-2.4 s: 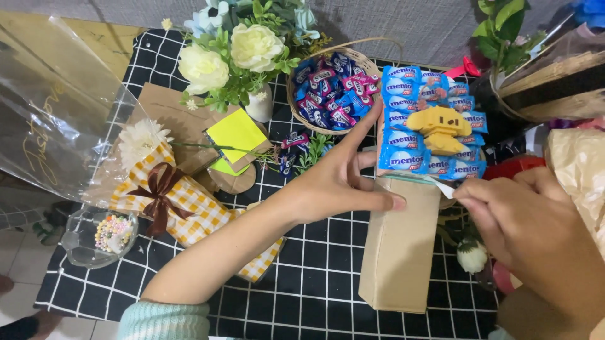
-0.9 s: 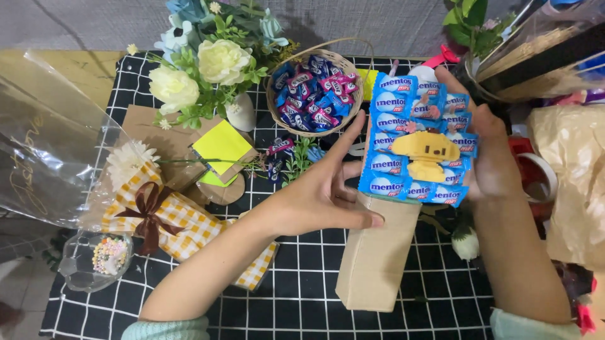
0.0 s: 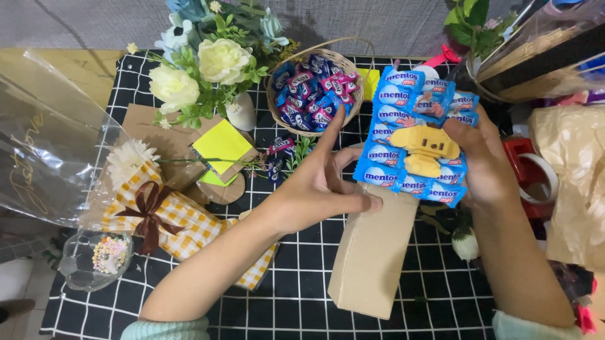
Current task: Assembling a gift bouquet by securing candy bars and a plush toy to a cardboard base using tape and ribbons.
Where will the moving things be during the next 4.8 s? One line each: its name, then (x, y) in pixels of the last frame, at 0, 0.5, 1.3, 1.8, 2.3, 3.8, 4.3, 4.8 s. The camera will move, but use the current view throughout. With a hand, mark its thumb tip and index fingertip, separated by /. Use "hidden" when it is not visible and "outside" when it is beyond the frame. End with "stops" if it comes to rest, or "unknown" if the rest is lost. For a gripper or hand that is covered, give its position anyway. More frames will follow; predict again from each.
cardboard base covered with blue Mentos candies and a yellow puppy figure: (399, 184) (402, 175) (325, 203) (314, 220) (326, 212) (355, 231) (359, 232) (361, 237)
white tape backing strip: hidden hidden (380, 157) (402, 148) stops
small green leaf sprig: hidden (401, 253) (401, 253) (401, 253) (402, 244) (416, 216) (398, 228) (398, 228)
left hand: (372, 203)/(339, 102) (374, 198)/(344, 100) (322, 230)/(314, 185) (298, 245)/(300, 196) (315, 245)/(322, 199) (351, 250)/(337, 187) (358, 247)/(329, 180) (325, 236)/(315, 181)
right hand: (449, 123)/(439, 98) (449, 124)/(443, 96) (412, 167)/(390, 154) (380, 226)/(382, 213) (391, 264)/(393, 229) (421, 227)/(425, 200) (420, 228)/(414, 201) (487, 216)/(483, 204)

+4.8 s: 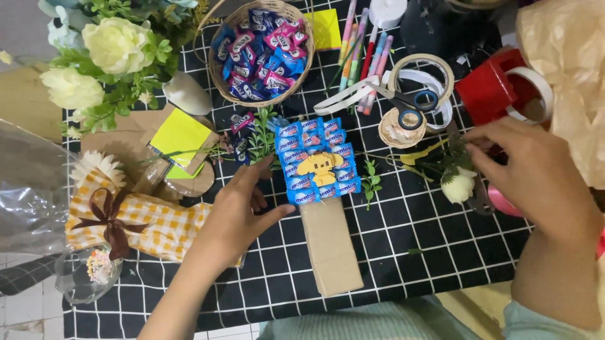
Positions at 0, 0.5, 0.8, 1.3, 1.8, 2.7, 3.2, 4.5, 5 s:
wide yellowish tape roll with white core: (423, 102) (423, 102) (422, 100) (444, 119) (439, 122) (439, 130) (440, 130) (429, 139) (441, 163)
thin cream tape roll: (422, 82) (422, 82) (422, 82) (450, 88) (453, 93) (453, 102) (457, 100) (445, 112) (439, 119)
left hand: (292, 211)/(272, 155) (315, 203)/(312, 173) (347, 204)/(355, 173) (407, 156)/(417, 135) (421, 143)/(420, 141) (409, 133)/(409, 133) (413, 138)/(415, 105) (406, 150)/(388, 128) (432, 183)/(434, 183)
right hand: (470, 153)/(466, 140) (436, 146)/(437, 118) (453, 135)/(441, 121) (449, 139)/(444, 128) (430, 157)/(435, 133) (435, 148)/(428, 126) (436, 150)/(437, 127) (461, 182)/(458, 176) (436, 112)/(429, 99)

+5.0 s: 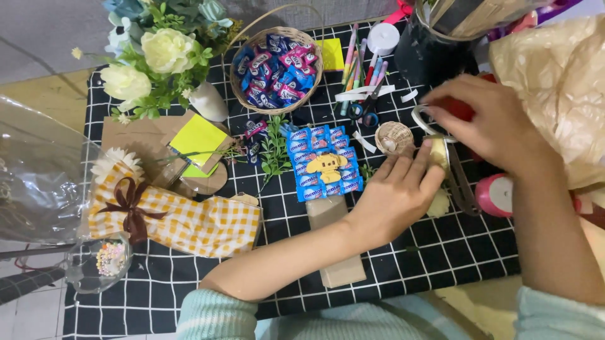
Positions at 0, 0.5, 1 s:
black and blue scissors: (365, 108) (368, 109) (428, 70)
left hand: (429, 173)/(431, 171) (418, 154)/(415, 150) (411, 153)/(415, 148)
right hand: (431, 115)/(424, 104) (375, 122)/(366, 115) (430, 86)/(422, 67)

